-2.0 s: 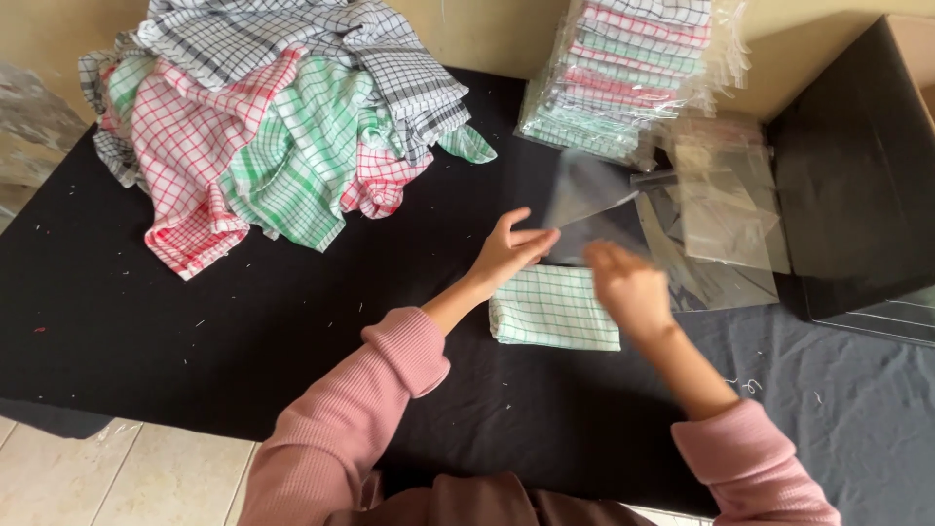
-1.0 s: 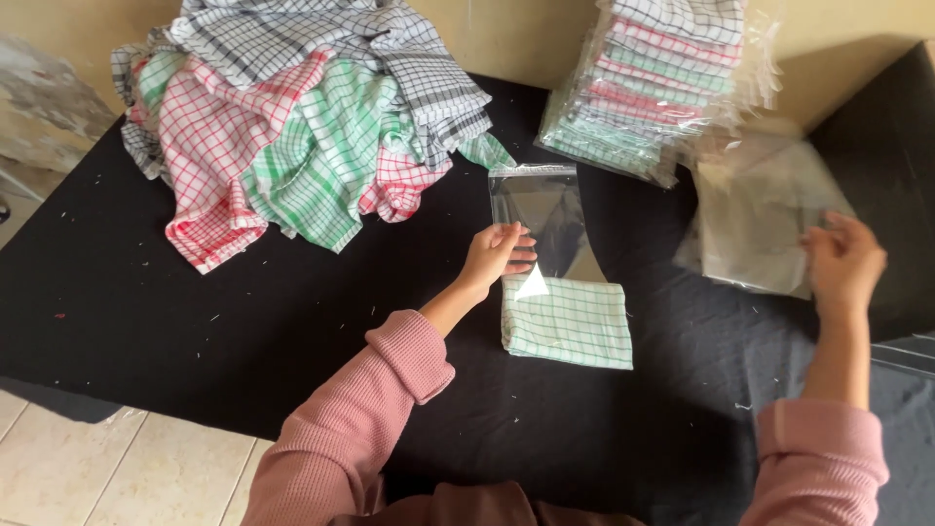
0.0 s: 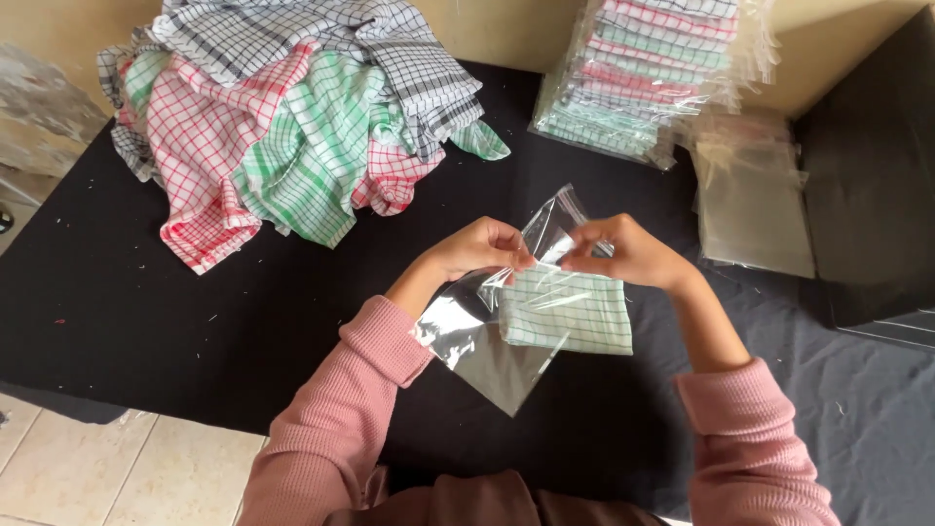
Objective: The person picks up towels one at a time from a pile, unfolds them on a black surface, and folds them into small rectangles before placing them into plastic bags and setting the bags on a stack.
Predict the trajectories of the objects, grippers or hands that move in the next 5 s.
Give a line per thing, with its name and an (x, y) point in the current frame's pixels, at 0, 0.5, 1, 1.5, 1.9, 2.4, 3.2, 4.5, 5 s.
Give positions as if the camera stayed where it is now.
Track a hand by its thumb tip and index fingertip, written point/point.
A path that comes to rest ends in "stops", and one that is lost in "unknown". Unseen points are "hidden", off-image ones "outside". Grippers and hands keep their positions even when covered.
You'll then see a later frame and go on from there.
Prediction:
clear plastic bag: (504, 310) (518, 182) (516, 199) (500, 216) (486, 218) (486, 213) (500, 222) (474, 241) (461, 243)
left hand: (533, 263)/(528, 257) (412, 218)/(492, 198) (488, 224)/(435, 213) (541, 268)/(525, 249) (502, 246)/(505, 249) (484, 257)/(502, 229) (503, 283)/(529, 246) (496, 312)/(524, 278) (490, 283)/(432, 286)
right hand: (565, 272)/(560, 254) (595, 214)/(587, 227) (568, 216)/(556, 214) (602, 229)/(529, 225) (560, 252)/(539, 260) (540, 285)/(540, 261) (575, 288)/(563, 266) (528, 334)/(513, 300) (513, 322)/(492, 290)

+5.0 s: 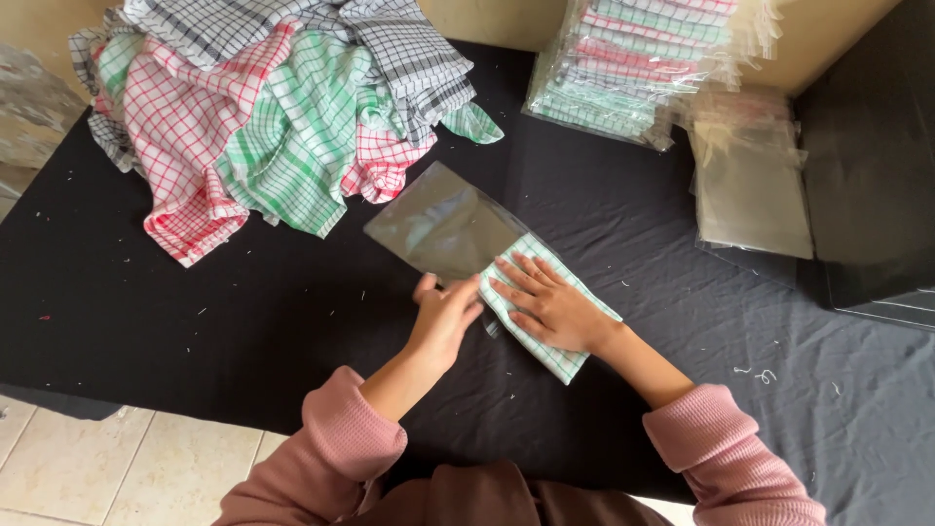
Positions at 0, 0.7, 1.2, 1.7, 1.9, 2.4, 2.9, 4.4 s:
folded green checked towel: (549, 308) (553, 306) (556, 285) (534, 277) (550, 282) (511, 279) (475, 286) (534, 262)
clear plastic bag: (456, 234) (449, 237) (448, 239) (463, 259) (461, 259) (475, 275) (492, 290) (549, 242)
left hand: (486, 275)/(427, 278) (517, 269)/(472, 263) (512, 269)/(501, 258) (527, 291)/(524, 288) (516, 275)/(512, 288) (538, 296)/(542, 302) (549, 311)/(571, 355) (507, 275)/(503, 244)
right hand: (510, 314)/(488, 282) (584, 303)/(591, 292) (587, 300)/(582, 290) (570, 273)/(555, 263) (584, 273)/(574, 263) (574, 266)/(547, 264) (542, 288)/(535, 285) (577, 313)/(580, 254)

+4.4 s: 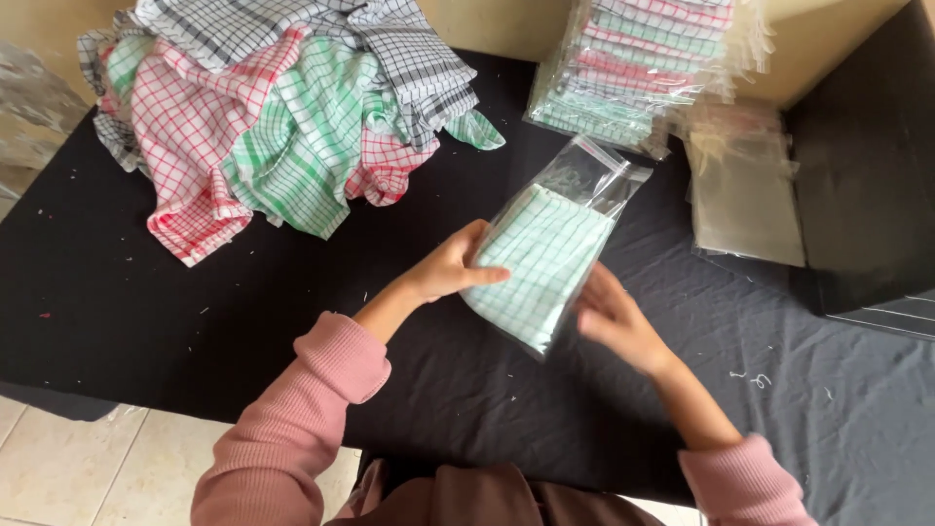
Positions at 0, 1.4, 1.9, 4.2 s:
folded green checked towel: (538, 263) outside outside outside
clear plastic bag: (551, 245) outside outside outside
left hand: (509, 278)/(505, 248) (480, 262)/(462, 223) (480, 260)/(464, 221) unknown
right hand: (578, 316)/(581, 258) outside outside unknown

